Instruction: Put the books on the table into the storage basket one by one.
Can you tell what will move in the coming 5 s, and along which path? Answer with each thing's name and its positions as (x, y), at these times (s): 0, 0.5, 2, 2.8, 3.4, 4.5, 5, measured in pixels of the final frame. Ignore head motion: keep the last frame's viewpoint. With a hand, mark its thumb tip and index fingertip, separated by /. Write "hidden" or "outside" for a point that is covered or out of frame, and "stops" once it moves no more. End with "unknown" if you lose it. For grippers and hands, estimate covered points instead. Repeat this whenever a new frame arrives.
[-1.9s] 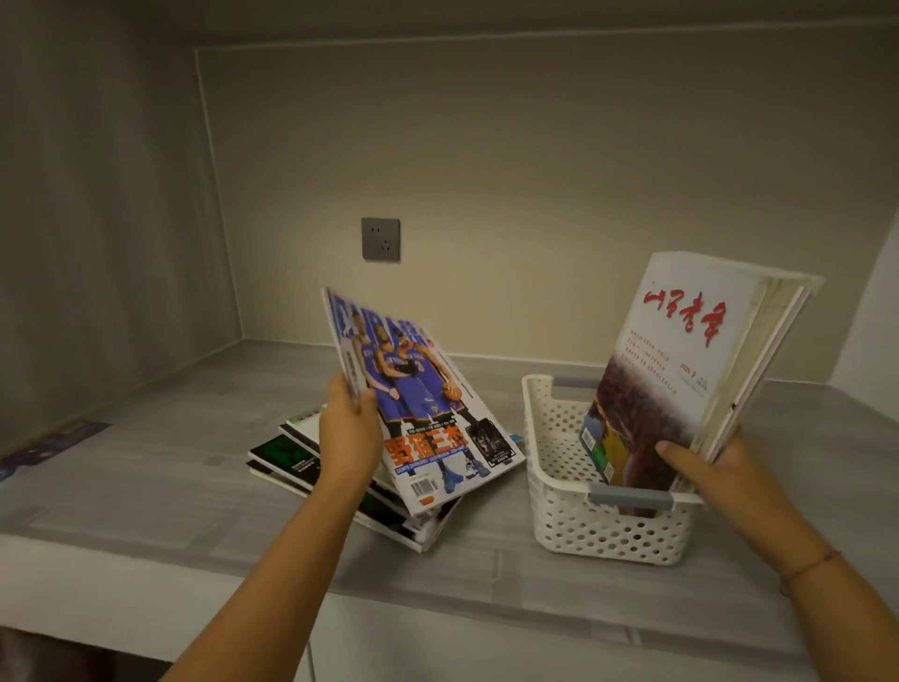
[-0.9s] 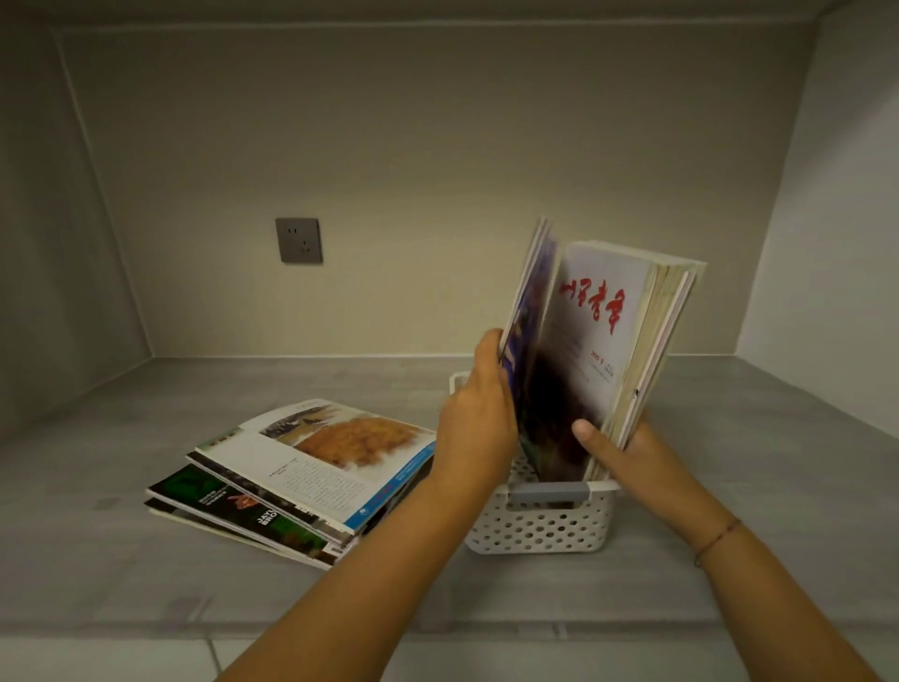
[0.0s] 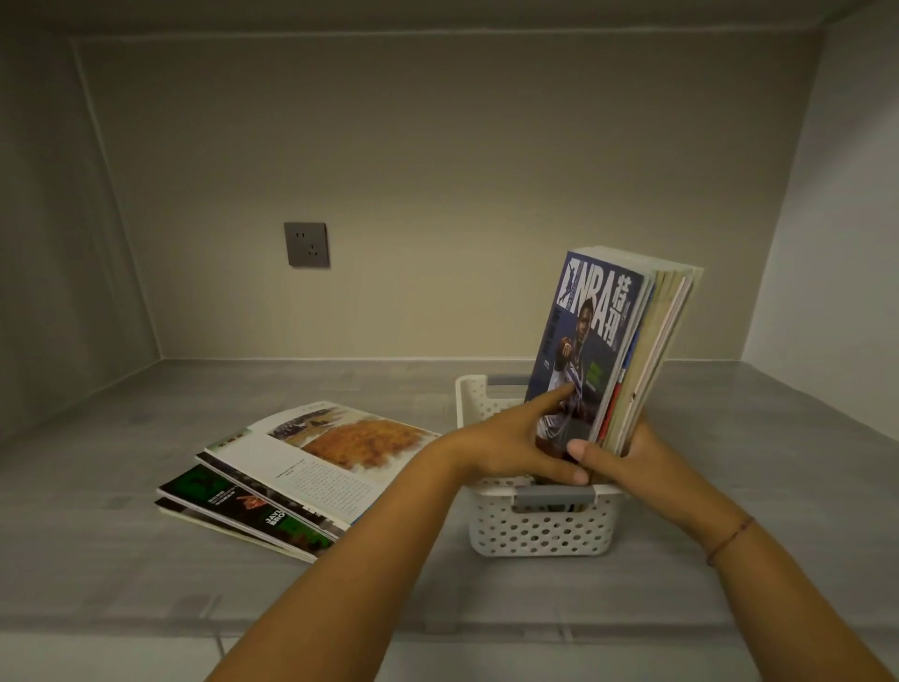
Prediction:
blue NBA magazine: (584, 366) (581, 372) (579, 374) (609, 366) hidden hidden hidden
white magazine with red calligraphy: (330, 457) (330, 457) (319, 428) (614, 337) (603, 365) (585, 380) (591, 379)
NBA magazine with dark and white covers: hidden hidden (328, 512) (328, 512) (328, 512) (318, 474) (282, 491)
left hand: (589, 480)/(578, 382) (419, 386)/(394, 364) (284, 425)/(287, 421) (556, 402)/(548, 346) (605, 474)/(581, 387) (302, 478)/(192, 484) (252, 505)/(217, 518)
right hand: (563, 444)/(574, 375) (576, 449)/(590, 402) (573, 447)/(590, 394) (585, 422)/(589, 366) (564, 444)/(589, 376) (572, 441)/(589, 387) (570, 442)/(590, 385)

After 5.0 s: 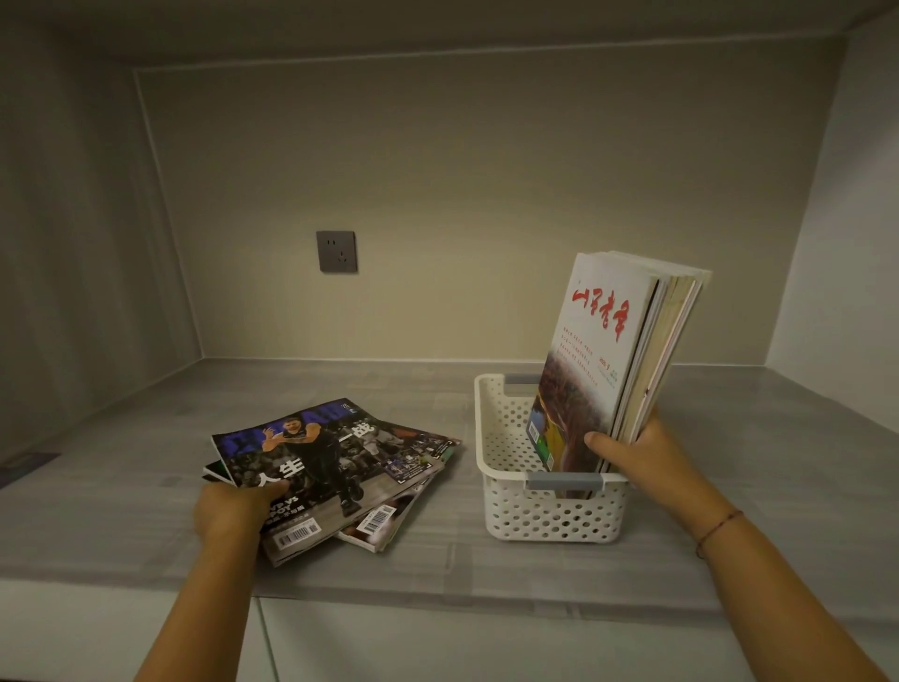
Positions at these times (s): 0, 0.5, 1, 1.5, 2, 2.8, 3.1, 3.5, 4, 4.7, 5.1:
white magazine with red calligraphy: (590, 366) (591, 367) (590, 366) (593, 367) (619, 347) hidden hidden hidden hidden hidden hidden
NBA magazine with dark and white covers: (315, 472) (323, 476) (339, 426) (487, 294) (605, 329) (601, 354) (589, 369) (579, 368) (586, 372) (587, 367) (605, 362)
green Celtics magazine: (305, 491) (305, 491) (305, 491) (305, 491) (305, 491) (305, 491) (305, 491) (330, 469) (318, 480) (375, 310) (530, 305)
left hand: (287, 487)/(256, 498) (287, 488)/(274, 491) (310, 395)/(308, 385) (492, 309)/(486, 296) (589, 389)/(580, 353) (591, 441)/(586, 395) (374, 429)/(330, 419) (324, 474)/(224, 463) (293, 489)/(250, 492) (377, 328)/(355, 308) (517, 340)/(483, 288)
right hand: (581, 435)/(602, 382) (581, 433)/(601, 378) (581, 433)/(602, 381) (581, 434)/(601, 381) (581, 414)/(593, 362) (579, 425)/(590, 379) (583, 428)/(604, 383) stops

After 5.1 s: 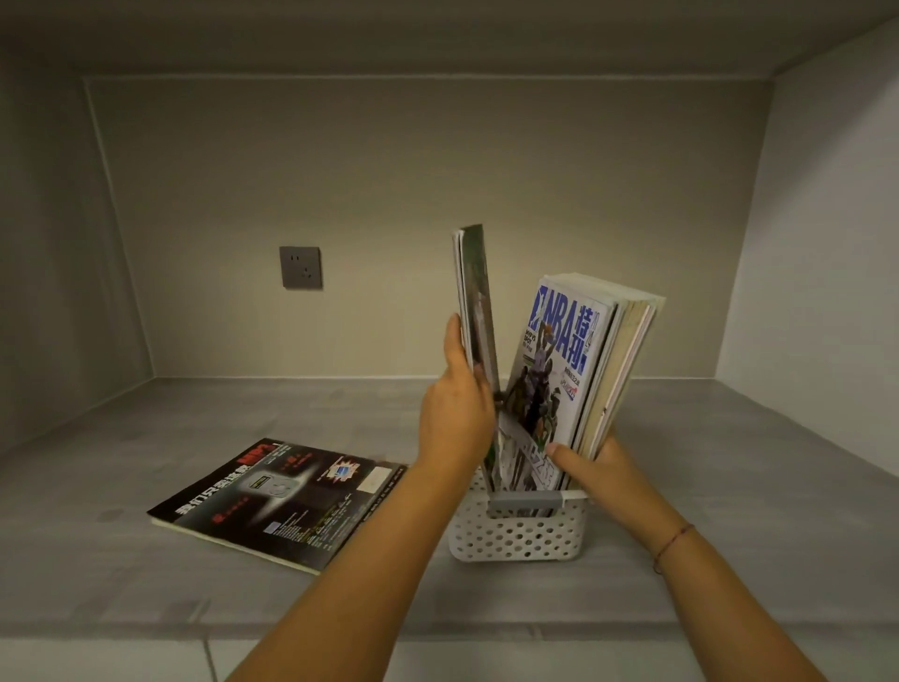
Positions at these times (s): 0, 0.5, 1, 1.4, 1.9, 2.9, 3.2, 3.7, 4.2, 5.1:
NBA magazine with dark and white covers: (555, 389) (575, 382) hidden hidden hidden hidden hidden hidden hidden hidden
green Celtics magazine: (479, 337) (531, 357) (547, 378) (546, 380) (539, 394) (531, 394) (533, 393) (542, 381) (588, 349) (585, 351)
magazine with black MP3 advert: (281, 499) (281, 499) (281, 499) (281, 499) (299, 500) (302, 498) (338, 487) (436, 321) (544, 373) (542, 385)
left hand: (480, 361)/(446, 309) (514, 414)/(506, 360) (559, 448)/(533, 395) (561, 479)/(549, 408) (282, 501)/(178, 494) (269, 501)/(202, 455) (294, 462)/(283, 445) (405, 288)/(422, 295) (538, 408)/(547, 401) (538, 454)/(545, 449)
right hand: (543, 443)/(560, 401) (543, 445)/(561, 398) (543, 441)/(553, 394) (537, 452)/(553, 399) (537, 452)/(551, 414) (536, 451)/(554, 416) (535, 452)/(552, 413) (537, 454)/(548, 419) (537, 450)/(547, 396) (539, 456)/(550, 398)

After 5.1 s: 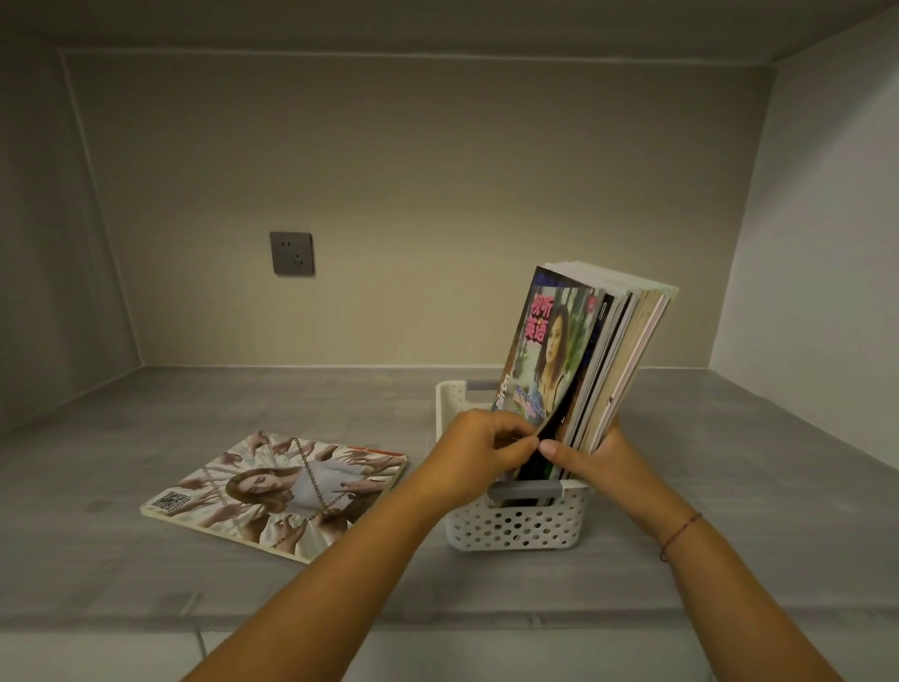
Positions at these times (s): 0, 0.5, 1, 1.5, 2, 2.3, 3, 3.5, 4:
magazine with black MP3 advert: (544, 373) (540, 378) (540, 379) (534, 384) stops
magazine with woman and reaching hands: (281, 492) (281, 492) (281, 492) (281, 492) (293, 495) (287, 500) (315, 485) (320, 477) (369, 308)
left hand: (535, 444)/(543, 439) (524, 468)/(536, 421) (521, 467)/(544, 433) (323, 474)/(255, 459) (253, 488)/(152, 468) (227, 479)/(176, 490) (238, 436)/(242, 439) (307, 473)/(309, 472) (365, 304)/(383, 331)

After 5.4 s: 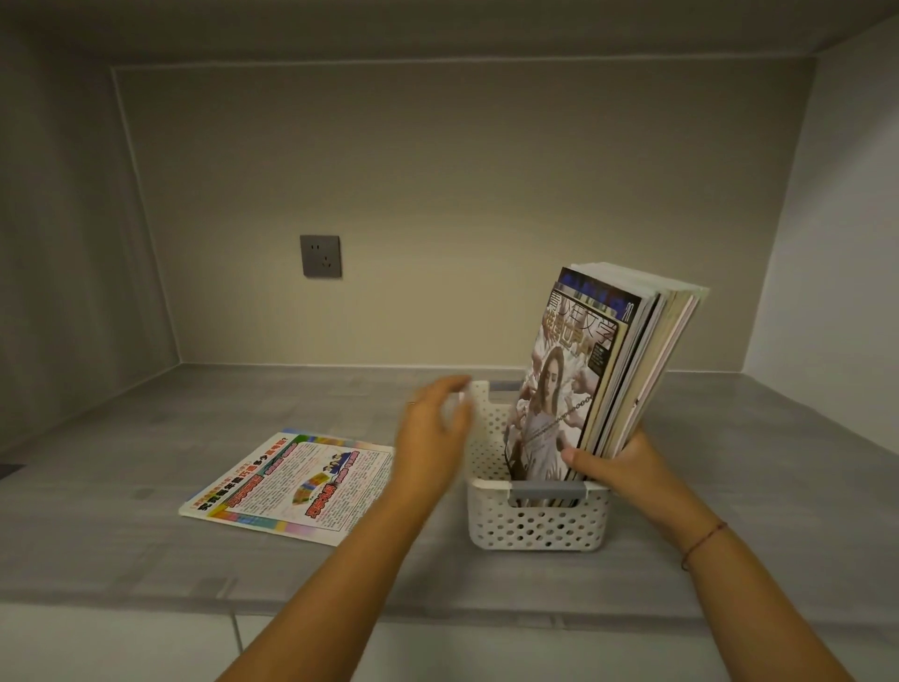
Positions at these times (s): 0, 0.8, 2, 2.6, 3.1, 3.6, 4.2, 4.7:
white magazine with rainbow border: (302, 485) (327, 488) (291, 502) (315, 502) (343, 426) (479, 343) (562, 381) (556, 388)
left hand: (467, 395)/(467, 370) (258, 473)/(229, 460) (251, 499)/(137, 509) (231, 486)/(225, 490) (307, 416)/(310, 414) (465, 313)/(475, 321) (565, 439)/(562, 396) (478, 418)/(495, 399)
right hand: (558, 453)/(578, 391) (558, 450)/(577, 397) (559, 451)/(566, 408) (557, 451)/(573, 400) (558, 454)/(577, 395) (559, 452)/(576, 401) (559, 457)/(575, 389) (559, 444)/(581, 397)

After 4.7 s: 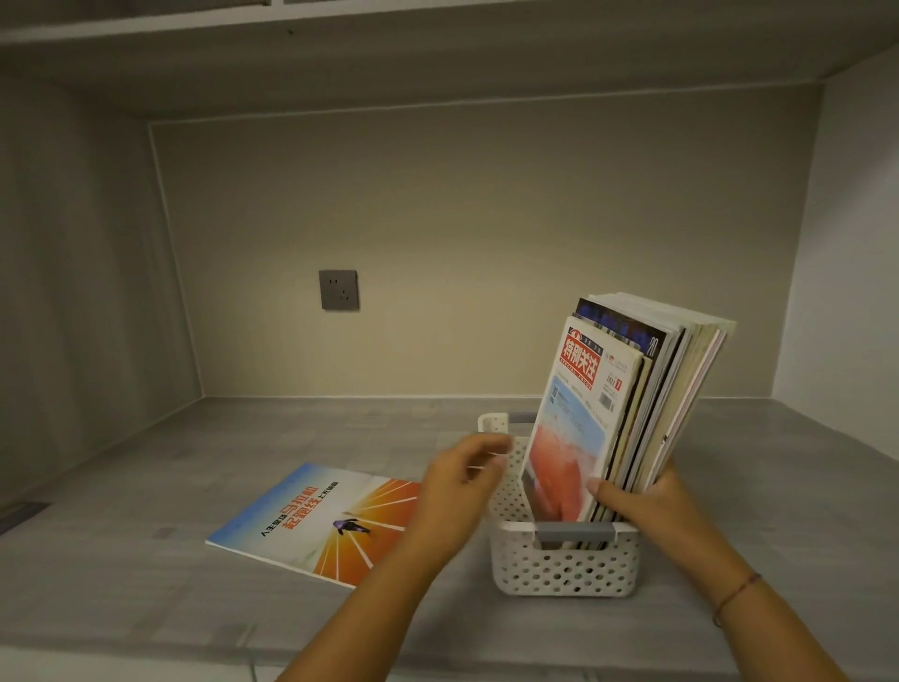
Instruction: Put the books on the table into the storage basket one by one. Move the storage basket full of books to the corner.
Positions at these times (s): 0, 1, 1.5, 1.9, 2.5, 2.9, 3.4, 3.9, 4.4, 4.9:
white perforated storage basket: (559, 529) (559, 529) (559, 529) (559, 529) (559, 529) (559, 529) (559, 529) (581, 527) (715, 507) (854, 495)
thick stack of white magazines: (683, 405) (682, 406) (684, 405) (682, 406) (682, 406) (681, 405) (681, 406) (696, 399) (834, 396) outside
green Celtics magazine: (625, 322) (626, 322) (626, 323) (625, 323) (626, 323) (625, 322) (624, 322) (632, 321) (759, 314) outside
white magazine with rainbow border: (579, 425) (579, 425) (580, 425) (578, 426) (605, 415) hidden hidden hidden hidden hidden
blue and orange magazine: (330, 520) (369, 519) (382, 494) (398, 395) (568, 414) (582, 419) (576, 430) (597, 426) (763, 400) outside
left hand: (498, 455)/(515, 435) (310, 516)/(289, 517) (352, 488)/(354, 478) (391, 376)/(387, 365) (573, 462)/(570, 426) (590, 501)/(587, 441) (506, 449)/(464, 415) (535, 472)/(539, 455) (656, 453)/(653, 439) (780, 446)/(781, 429)
right hand: (583, 481)/(604, 431) (584, 479)/(604, 432) (583, 480)/(601, 432) (584, 480)/(600, 426) (581, 482)/(597, 428) (583, 490)/(593, 420) (584, 481)/(607, 427) (604, 472)/(631, 423) (734, 460)/(759, 415) (881, 453)/outside

